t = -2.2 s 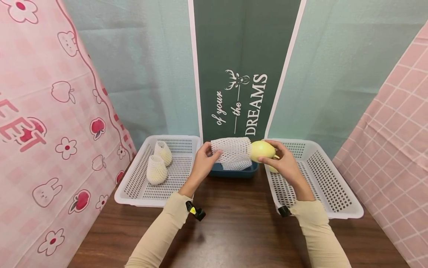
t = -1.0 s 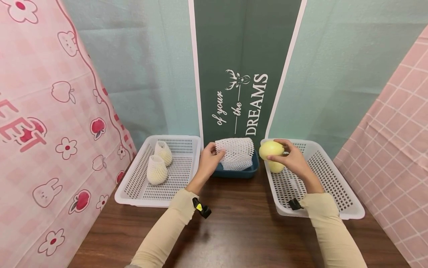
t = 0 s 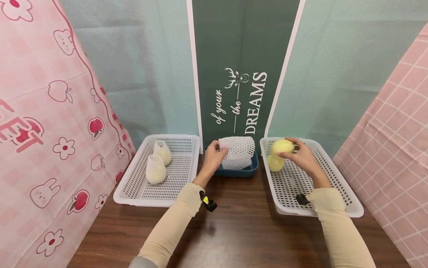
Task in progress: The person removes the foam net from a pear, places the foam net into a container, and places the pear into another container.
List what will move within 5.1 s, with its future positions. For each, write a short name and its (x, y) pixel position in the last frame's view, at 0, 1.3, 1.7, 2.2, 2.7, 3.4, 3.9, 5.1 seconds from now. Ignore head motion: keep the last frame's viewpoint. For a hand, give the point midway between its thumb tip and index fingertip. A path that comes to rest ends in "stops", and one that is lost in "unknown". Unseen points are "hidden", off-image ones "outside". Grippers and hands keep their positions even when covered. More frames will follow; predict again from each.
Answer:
white foam net: (237, 149) (236, 151) (237, 152) (236, 155) (235, 157) stops
yellow pear: (283, 149) (298, 150) (298, 153) (296, 155) (293, 158) (293, 162) stops
left hand: (230, 147) (230, 148) (230, 150) (229, 153) (225, 153) (229, 157) (231, 158) (244, 165)
right hand: (289, 146) (304, 147) (304, 150) (302, 153) (300, 156) (299, 159) stops

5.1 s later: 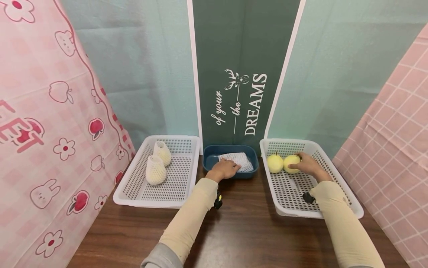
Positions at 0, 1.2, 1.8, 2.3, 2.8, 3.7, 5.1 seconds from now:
left hand: (244, 166) (243, 166) (241, 164) (241, 163) (240, 160) (236, 155) (224, 150)
right hand: (300, 161) (303, 158) (301, 153) (292, 153) (283, 155) (266, 158) (224, 176)

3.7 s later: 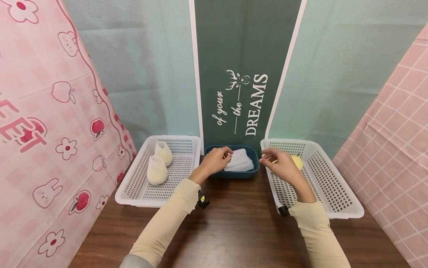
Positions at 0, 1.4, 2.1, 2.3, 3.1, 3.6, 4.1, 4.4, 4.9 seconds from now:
left hand: (237, 155) (225, 150) (210, 148) (206, 147) (186, 147) (175, 148) (167, 151) (164, 154) (164, 160)
right hand: (267, 158) (225, 176) (209, 175) (207, 175) (200, 173) stops

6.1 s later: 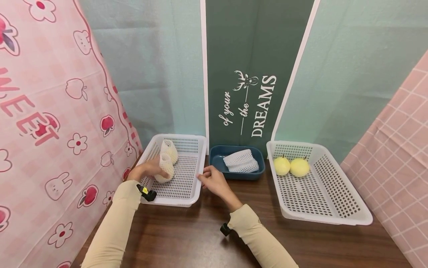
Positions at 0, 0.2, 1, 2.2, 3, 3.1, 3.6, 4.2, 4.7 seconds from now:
pear wrapped in white foam net: (165, 170) (165, 170) (165, 170) (169, 167) (174, 160) (175, 160) (179, 156) (185, 153) (191, 152)
left hand: (171, 167) (171, 169) (171, 168) (174, 166) (179, 161) (180, 160) (183, 156) (188, 153) (194, 154)

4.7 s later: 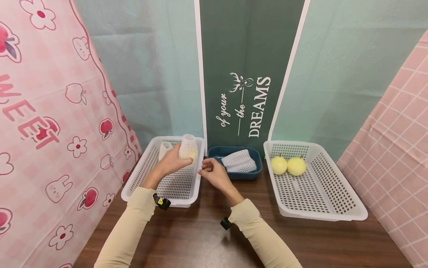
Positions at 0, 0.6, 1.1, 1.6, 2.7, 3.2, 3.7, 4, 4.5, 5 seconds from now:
pear wrapped in white foam net: (188, 151) (195, 151) (200, 151) (206, 152) (219, 156) (224, 156) (228, 155) stops
left hand: (192, 154) (199, 153) (205, 154) (210, 155) (221, 159) (227, 159) (228, 160) stops
right hand: (204, 168) (206, 164) (211, 161) (216, 162) (231, 164) (235, 164) (237, 165) (238, 165) (236, 166) (233, 169)

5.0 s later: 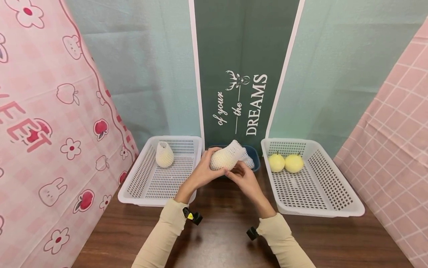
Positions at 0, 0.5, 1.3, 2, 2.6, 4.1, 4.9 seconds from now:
right hand: (231, 168) (231, 168) (234, 165) (251, 150) (248, 153) (246, 160) (242, 160)

